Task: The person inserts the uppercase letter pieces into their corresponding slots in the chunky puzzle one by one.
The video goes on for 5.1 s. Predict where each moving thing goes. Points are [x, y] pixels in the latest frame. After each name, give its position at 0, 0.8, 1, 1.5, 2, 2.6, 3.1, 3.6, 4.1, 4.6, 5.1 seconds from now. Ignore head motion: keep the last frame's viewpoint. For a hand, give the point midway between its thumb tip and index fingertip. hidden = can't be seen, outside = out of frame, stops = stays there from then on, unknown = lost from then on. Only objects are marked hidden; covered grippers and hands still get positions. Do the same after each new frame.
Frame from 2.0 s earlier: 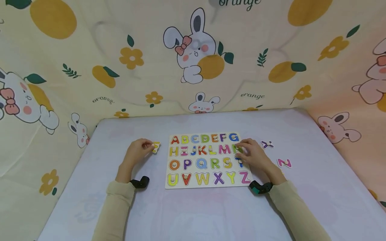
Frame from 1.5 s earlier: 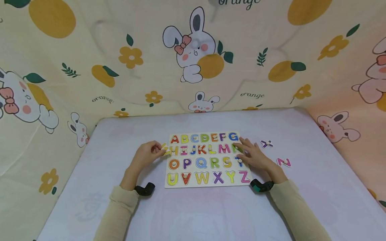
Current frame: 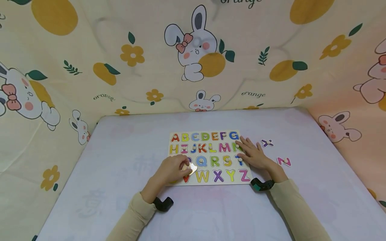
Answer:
yellow letter W piece: [192, 168] [198, 174] [200, 174] [202, 176] stops
purple letter X piece: [268, 143] [268, 143] [268, 143] [268, 143] [268, 143] [268, 143] [267, 143] [266, 143] [255, 147] [233, 165] [219, 175]
left hand: [193, 169] [202, 174] [204, 175] [206, 178] [205, 178] [194, 160] [192, 161] unknown

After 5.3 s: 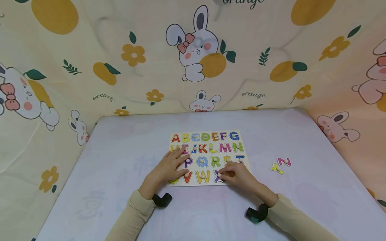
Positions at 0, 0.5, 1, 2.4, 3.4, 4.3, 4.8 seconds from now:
yellow letter Y piece: [277, 168] [277, 168] hidden [257, 170] [231, 175] stops
right hand: [222, 176] [227, 174] [260, 163] [262, 172] [236, 177] [263, 162] [289, 160]

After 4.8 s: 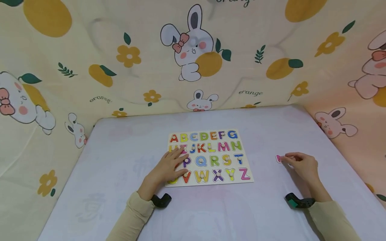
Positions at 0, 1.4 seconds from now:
pink letter Z piece: [282, 159] [248, 169]
right hand: [287, 157] [253, 170]

